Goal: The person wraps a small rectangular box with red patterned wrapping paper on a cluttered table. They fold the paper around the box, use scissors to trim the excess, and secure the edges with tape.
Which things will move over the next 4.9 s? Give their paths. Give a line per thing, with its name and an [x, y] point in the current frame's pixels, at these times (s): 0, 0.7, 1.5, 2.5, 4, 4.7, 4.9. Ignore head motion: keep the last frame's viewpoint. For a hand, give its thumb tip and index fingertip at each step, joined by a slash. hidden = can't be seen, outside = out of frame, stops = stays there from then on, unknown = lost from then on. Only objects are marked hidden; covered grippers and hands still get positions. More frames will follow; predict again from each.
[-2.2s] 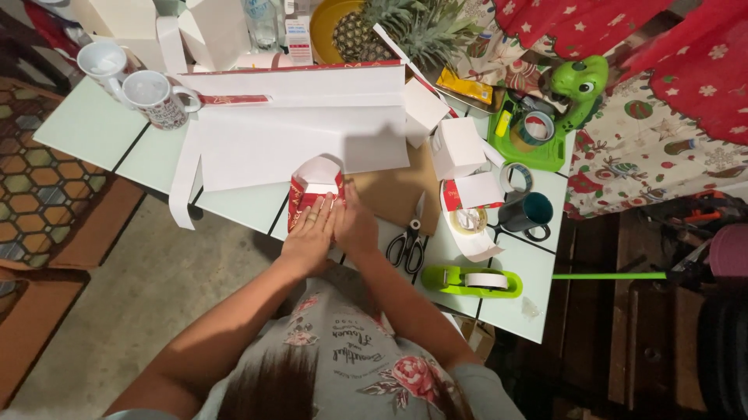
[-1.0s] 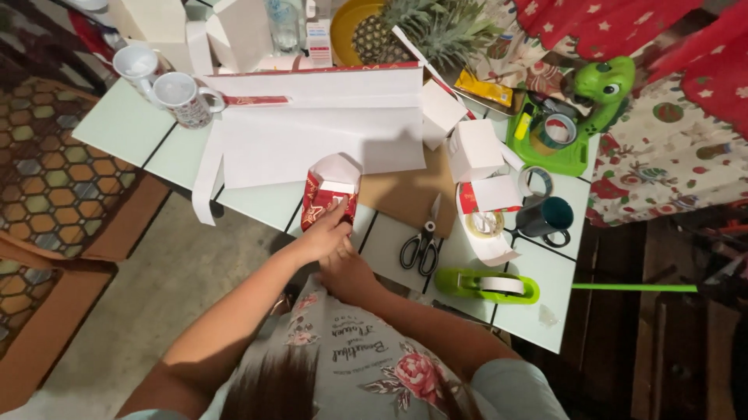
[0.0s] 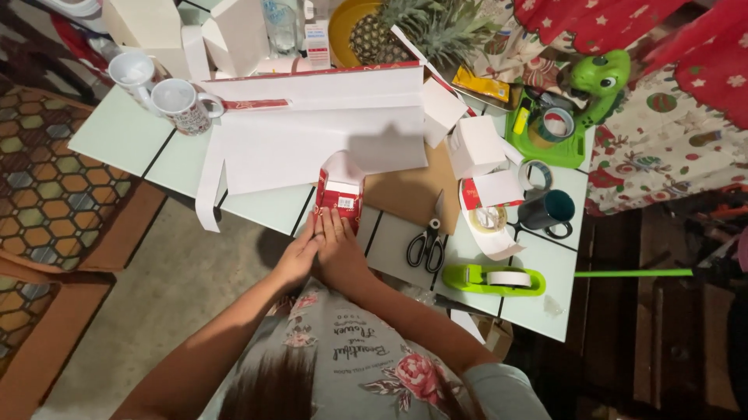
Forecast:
left hand: [319, 237]/[314, 212] [323, 229]/[314, 208] [313, 240]/[305, 243] [302, 195]/[304, 185] [342, 251]/[336, 195] stops
right hand: [307, 251]/[316, 218] [297, 251]/[315, 207] [312, 255]/[321, 205] [312, 255]/[317, 203] [333, 223]/[352, 205] [348, 158]/[351, 171] [366, 171]/[363, 173]

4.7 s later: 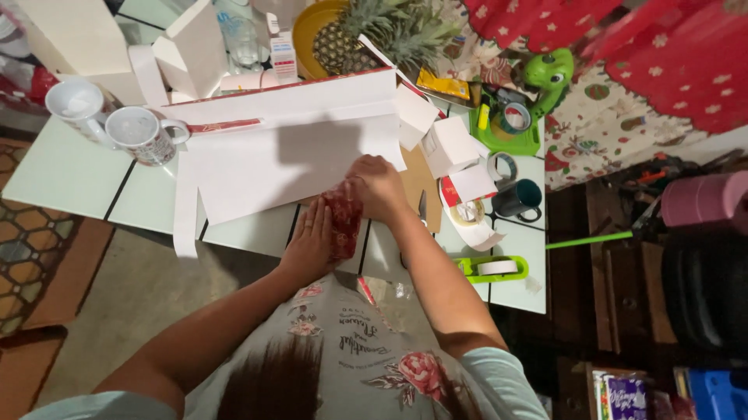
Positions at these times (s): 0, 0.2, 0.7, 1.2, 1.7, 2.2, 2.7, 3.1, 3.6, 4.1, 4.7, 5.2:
left hand: [339, 265]/[329, 209] [340, 265]/[330, 209] [338, 263]/[333, 208] [337, 267]/[350, 221] [339, 241]/[362, 218] [346, 210]/[344, 188] [344, 205]/[331, 201] [353, 208]/[350, 197] [357, 207]/[366, 205] [359, 203]/[357, 196] [360, 212]/[353, 193] [360, 219]/[355, 201]
right hand: [347, 174]/[350, 186] [361, 183]/[358, 185] [380, 217]/[380, 214] [344, 247]/[352, 236] [331, 250]/[330, 237] [318, 236]/[330, 218] [316, 230]/[342, 209] [313, 230]/[341, 210] [314, 226]/[340, 210] [314, 230]/[341, 211] [313, 237]/[331, 221] [313, 239]/[331, 222]

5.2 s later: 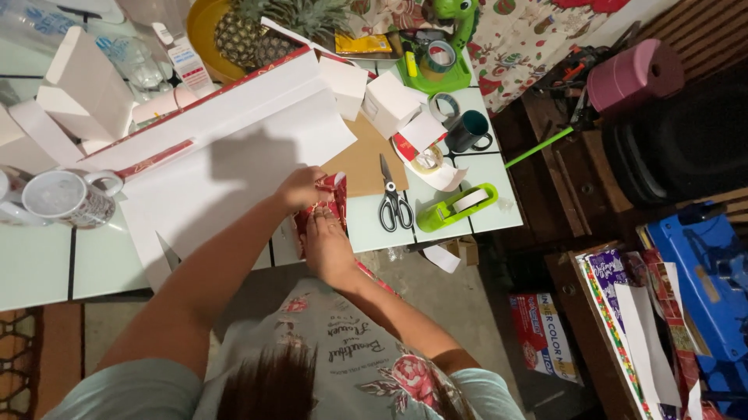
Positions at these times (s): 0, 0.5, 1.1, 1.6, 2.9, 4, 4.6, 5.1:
small box in red patterned wrapping paper: [321, 212] [325, 216] [325, 217] [325, 209] [327, 213] [330, 210] [335, 211] [349, 216]
black-handled scissors: [392, 196] [392, 196] [392, 196] [392, 196] [397, 195] [407, 238] [410, 227] [401, 222]
left hand: [338, 202]/[327, 187] [327, 196]/[324, 190] [333, 188]/[340, 181] [313, 220]/[317, 194] [337, 233]/[337, 233] [355, 240]/[349, 223] [342, 236]/[341, 223] [341, 240]/[345, 232]
right hand: [302, 236]/[312, 214] [301, 238]/[314, 213] [359, 223]/[357, 218] [347, 203]/[354, 206] [397, 216]/[403, 203] [401, 253]/[406, 227] [431, 242]/[412, 219] [429, 232]/[405, 209]

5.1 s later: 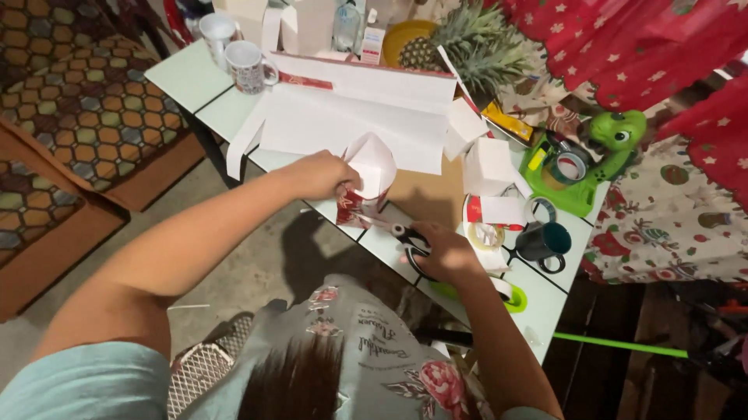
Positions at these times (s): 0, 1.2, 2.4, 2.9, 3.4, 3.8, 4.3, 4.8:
small box in red patterned wrapping paper: [363, 183] [364, 185] [363, 183] [360, 179] [379, 184] [362, 175] [337, 171] [339, 181]
black-handled scissors: [402, 233] [397, 220] [377, 215] [379, 223] [402, 231] [407, 238] [392, 229] [398, 236]
left hand: [343, 194]/[350, 191] [348, 197]/[357, 194] [357, 192]/[366, 191] [323, 211]/[325, 138] [354, 220]/[357, 151] [333, 202]/[352, 136] [309, 196]/[323, 127] [315, 208]/[325, 139]
right hand: [415, 258]/[413, 226] [405, 235]/[398, 210] [391, 237]/[385, 205] [384, 248]/[388, 215] [393, 252]/[403, 226] [389, 255]/[401, 235] [380, 249]/[378, 229] [384, 256]/[382, 235]

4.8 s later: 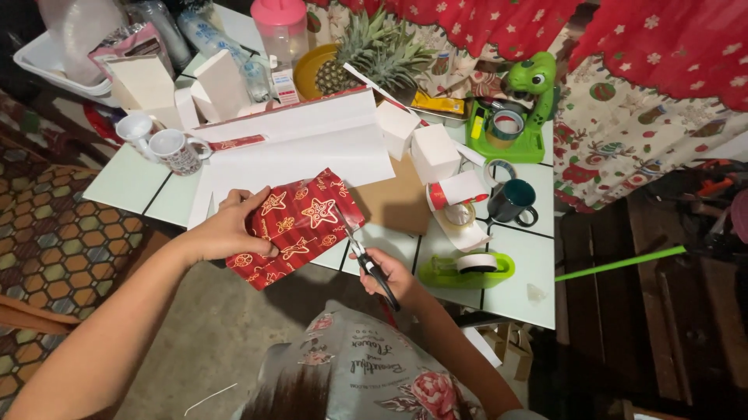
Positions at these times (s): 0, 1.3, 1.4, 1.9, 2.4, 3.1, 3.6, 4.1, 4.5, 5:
small box in red patterned wrapping paper: [292, 228] [309, 222] [311, 221] [314, 215] [315, 209] stops
black-handled scissors: [362, 257] [375, 263] [378, 262] [381, 262] [385, 265] [388, 260] [387, 258] [389, 248] stops
left hand: [277, 263]/[266, 194] [290, 264]/[281, 184] [293, 265]/[284, 183] [299, 265]/[287, 180] [298, 266]/[289, 177] [305, 269]/[302, 179] [304, 265]/[303, 177] [304, 250]/[321, 182] stops
right hand: [362, 278]/[355, 258] [372, 286]/[366, 263] [373, 286]/[367, 263] [377, 290]/[372, 268] [383, 291]/[377, 270] [381, 284]/[394, 269] [381, 284]/[392, 274] [385, 271]/[397, 268] stops

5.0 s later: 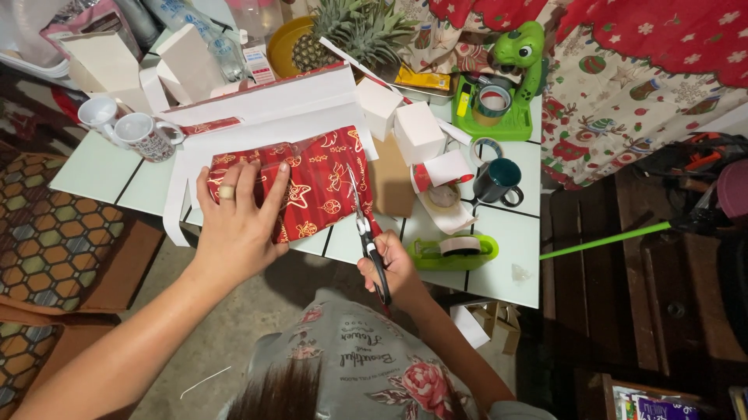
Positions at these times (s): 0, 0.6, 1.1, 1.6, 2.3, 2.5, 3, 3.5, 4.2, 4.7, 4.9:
small box in red patterned wrapping paper: [289, 190] [293, 194] [296, 197] [302, 201] [319, 220] [319, 219] [323, 217] [322, 218] [323, 218] [327, 226] [328, 227]
black-handled scissors: [365, 231] [364, 226] [364, 226] [363, 231] [369, 261] [372, 267] [367, 254] stops
left hand: [276, 233]/[287, 168] [281, 246]/[296, 182] [284, 246]/[300, 186] [292, 242]/[306, 190] [318, 259]/[319, 225] [328, 252]/[307, 199] [325, 244]/[311, 192] [323, 244]/[308, 196] [323, 246]/[309, 197] [317, 256]/[310, 210] [318, 256]/[312, 210]
right hand: [360, 260]/[376, 254] [363, 247]/[376, 245] [359, 248]/[374, 242] [356, 250]/[370, 249] [360, 285]/[374, 273] [362, 282]/[378, 277] [359, 269]/[374, 268] [364, 269]/[375, 267] [361, 269]/[376, 266] stops

